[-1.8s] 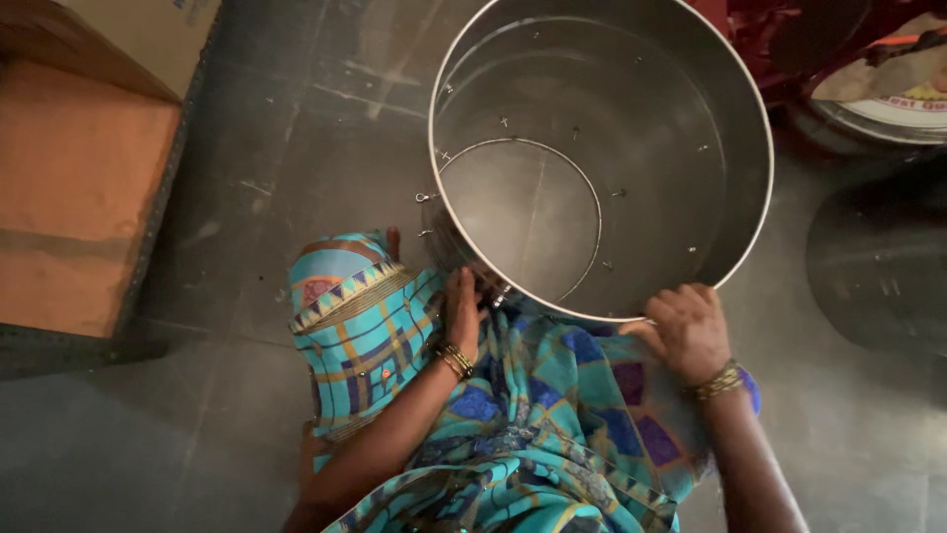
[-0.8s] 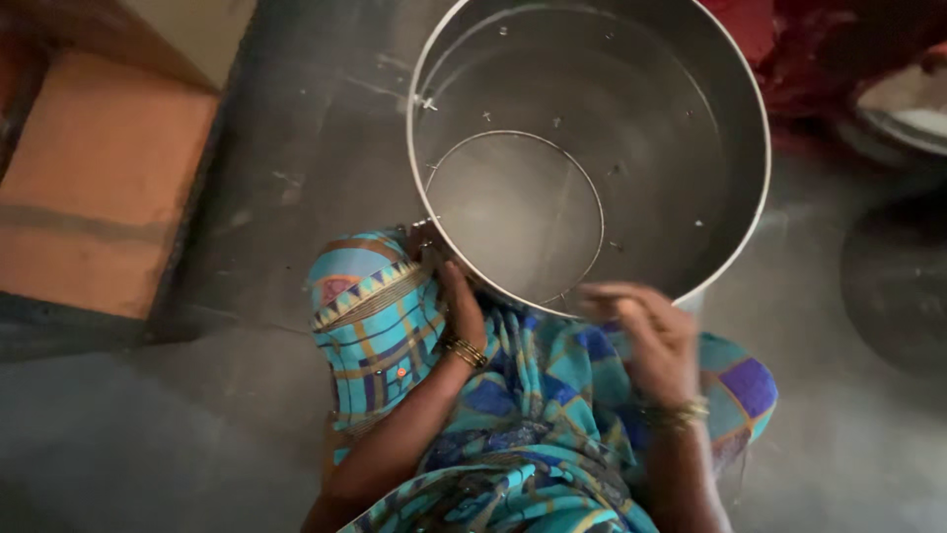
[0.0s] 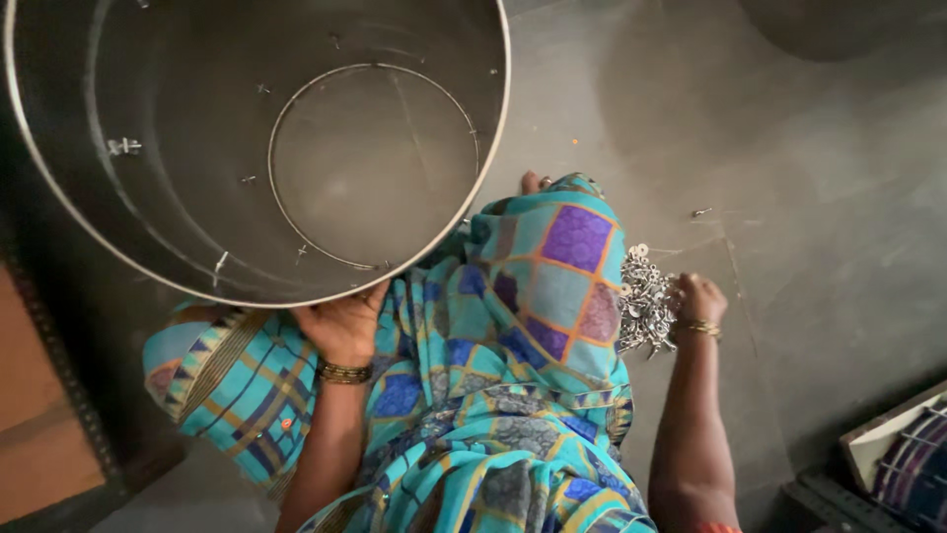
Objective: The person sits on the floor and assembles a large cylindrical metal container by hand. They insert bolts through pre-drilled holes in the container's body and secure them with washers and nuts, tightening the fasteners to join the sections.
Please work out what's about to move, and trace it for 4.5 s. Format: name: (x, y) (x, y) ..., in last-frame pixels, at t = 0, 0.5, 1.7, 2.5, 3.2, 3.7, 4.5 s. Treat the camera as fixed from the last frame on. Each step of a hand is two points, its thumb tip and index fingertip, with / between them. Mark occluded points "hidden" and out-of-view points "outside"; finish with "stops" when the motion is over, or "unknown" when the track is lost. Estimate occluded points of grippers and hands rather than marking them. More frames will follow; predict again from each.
large steel cylinder shell: (263, 133) (291, 112) (313, 104) (272, 115) (212, 136) stops
steel eye bolt: hidden hidden hidden (631, 255) (385, 324) (389, 323) (394, 301)
flat metal washer: hidden hidden hidden (626, 259) (381, 328) (381, 327) (390, 303)
left hand: (291, 291)/(318, 247) (297, 289)/(319, 257) (301, 288)/(316, 258) (310, 311)/(332, 300) (373, 334)/(381, 318) (376, 327)/(382, 322) (381, 315)/(381, 301)
right hand: (685, 274)/(684, 276) (626, 295)/(625, 291) (608, 268)/(611, 267) (635, 256)/(633, 251) (395, 335)/(395, 325) (399, 334)/(385, 318) (401, 324)/(397, 292)

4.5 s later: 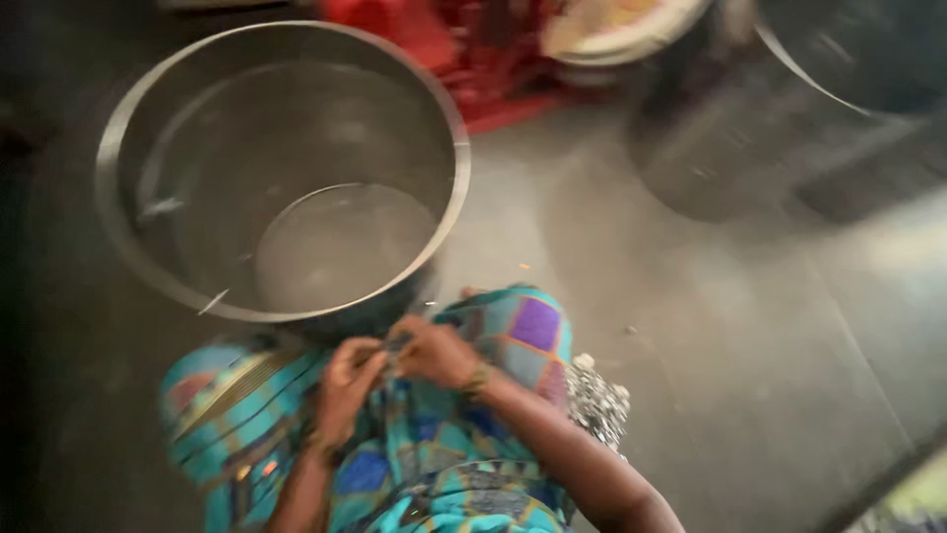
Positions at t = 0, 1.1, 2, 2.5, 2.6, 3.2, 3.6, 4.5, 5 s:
steel eye bolt: (392, 348) (392, 349) (378, 329) (371, 326) (370, 325) (352, 329) (354, 334) (369, 344) (377, 335)
left hand: (380, 359)/(381, 348) (375, 350)/(380, 353) (375, 346)/(371, 345) (368, 336)/(370, 336) (369, 337)/(369, 334) (354, 338)/(352, 335) (355, 342)/(354, 342) (373, 355)/(371, 356) (378, 347)/(377, 344)
right hand: (396, 368)/(396, 340) (390, 359)/(388, 348) (392, 335)/(389, 335) (393, 339)/(384, 329) (412, 325)/(400, 320) (658, 343)/(657, 339) (586, 404)/(584, 406) (581, 389)/(585, 392) (575, 390)/(579, 395)

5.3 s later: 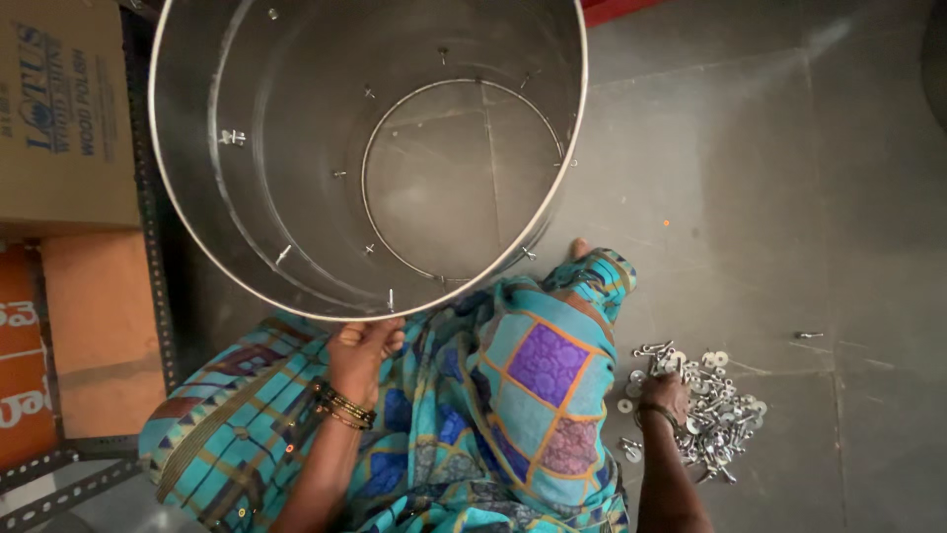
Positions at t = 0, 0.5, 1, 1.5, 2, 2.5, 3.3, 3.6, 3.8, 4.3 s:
steel eye bolt: (391, 305) (390, 304) (404, 296) (399, 295) (403, 288) (412, 284) (421, 279) (422, 282) (425, 277) (433, 274)
small nut and washer: hidden hidden hidden hidden (653, 322) (356, 193) hidden hidden hidden hidden
left hand: (390, 320)/(391, 316) (390, 319)/(391, 315) (404, 313)/(405, 310) (400, 312)/(401, 309) (404, 303)/(406, 301) (413, 295)/(421, 297) (425, 283)/(436, 287) (424, 287)/(437, 295) (425, 282)/(442, 285) (431, 277)/(451, 285)
right hand: (646, 375)/(659, 377) (646, 389)/(655, 378) (648, 388)/(656, 385) (656, 392)/(660, 386) (646, 318)/(652, 314) (360, 203)/(369, 186) (400, 268)/(395, 267) (415, 275)/(416, 261) (410, 267)/(414, 264) (388, 284)/(397, 283)

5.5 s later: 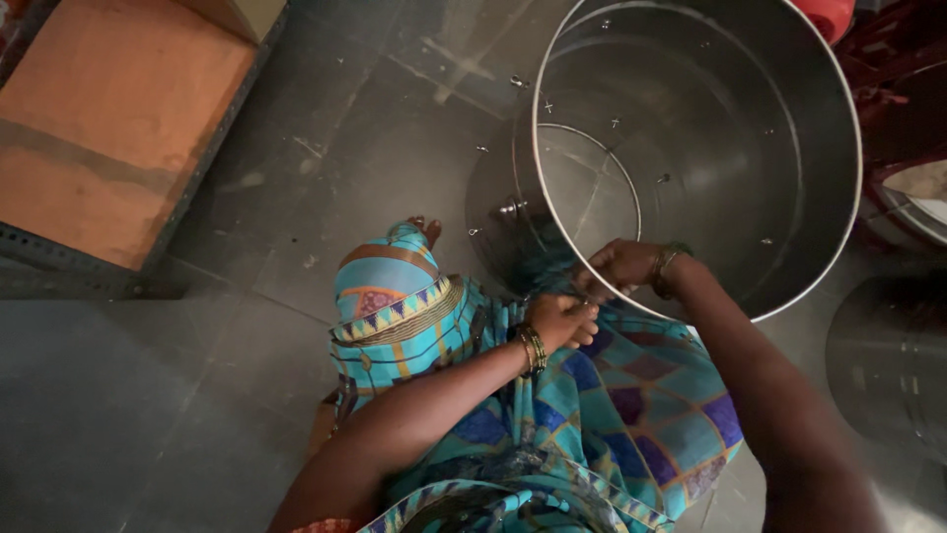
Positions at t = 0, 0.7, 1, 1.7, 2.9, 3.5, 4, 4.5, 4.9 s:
right hand: (588, 297)/(580, 291) (592, 296)/(585, 292) (603, 291)/(594, 291) (588, 300)/(589, 303) (577, 301)/(590, 307) (583, 301)/(603, 307) (578, 300)/(593, 310) (574, 264)/(590, 286) (577, 255)/(576, 272)

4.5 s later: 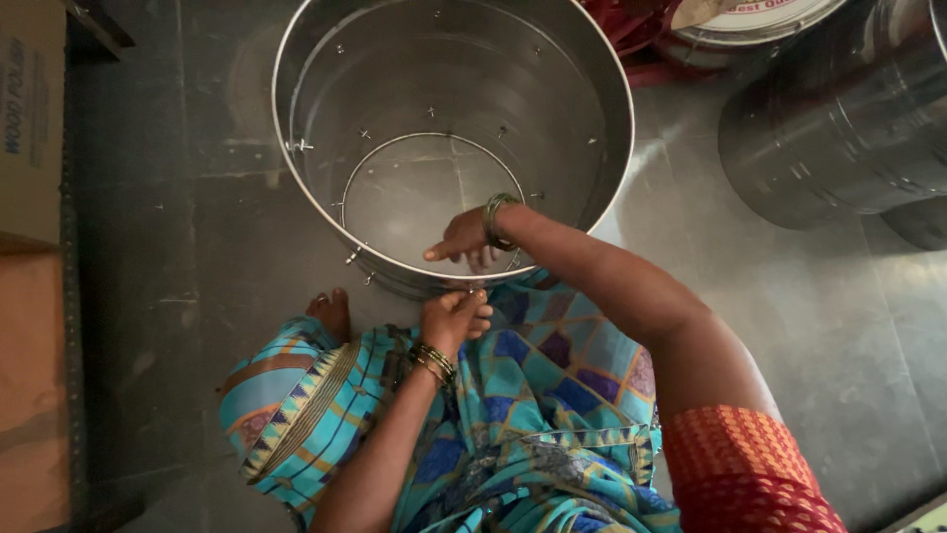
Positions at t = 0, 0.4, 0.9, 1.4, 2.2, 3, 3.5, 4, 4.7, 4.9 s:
large steel cylinder shell: (453, 130) (453, 130) (453, 130) (453, 130) (453, 130) (453, 130) (453, 130) (453, 130) (481, 114) (487, 112)
steel eye bolt: (472, 289) (472, 289) (472, 289) (472, 288) (474, 285) (482, 275) stops
left hand: (480, 293)/(484, 302) (481, 292)/(485, 303) (481, 293)/(485, 300) (480, 293)/(484, 301) (485, 288)/(488, 298) (497, 278)/(497, 291) (497, 278)/(496, 292) (498, 280)/(495, 296) (484, 285)/(474, 290) (481, 288)/(485, 292)
right hand: (425, 258)/(460, 264) (423, 249)/(441, 260) (422, 250)/(445, 253) (420, 251)/(443, 258) (469, 286)/(460, 286) (465, 290)/(458, 290) (460, 289)/(463, 284) (467, 289)/(469, 284) (587, 154)/(589, 160) (613, 155)/(601, 164)

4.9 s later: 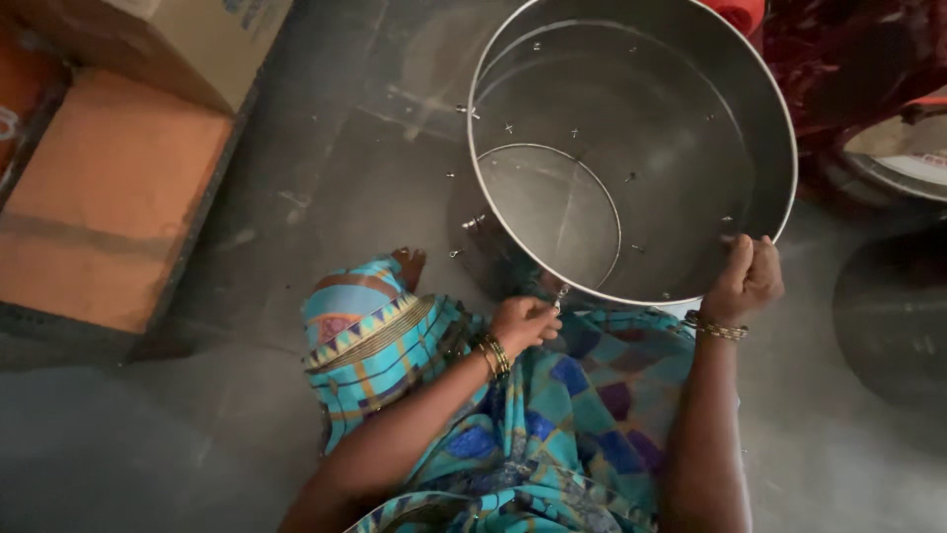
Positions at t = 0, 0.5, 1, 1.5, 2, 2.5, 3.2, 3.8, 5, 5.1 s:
large steel cylinder shell: (624, 151) (613, 149) (613, 149) (613, 149) (613, 149) (613, 149) (613, 149) (613, 149) (611, 138) (611, 137)
left hand: (554, 309)/(554, 314) (556, 309)/(554, 320) (552, 303)/(551, 315) (554, 304)/(551, 315) (553, 304)/(549, 316) (554, 305)/(552, 316) (558, 306)/(552, 318) (565, 311)/(553, 322) (565, 307)/(540, 289) (562, 302)/(541, 282)
right hand: (749, 237)/(730, 241) (578, 260)/(567, 247) (554, 297)/(545, 293) (549, 295)/(542, 291) (547, 296)/(539, 291) (548, 299)/(540, 289) (545, 303)/(543, 298) (552, 295)/(551, 295) (666, 287)/(688, 249) (657, 302)/(688, 265)

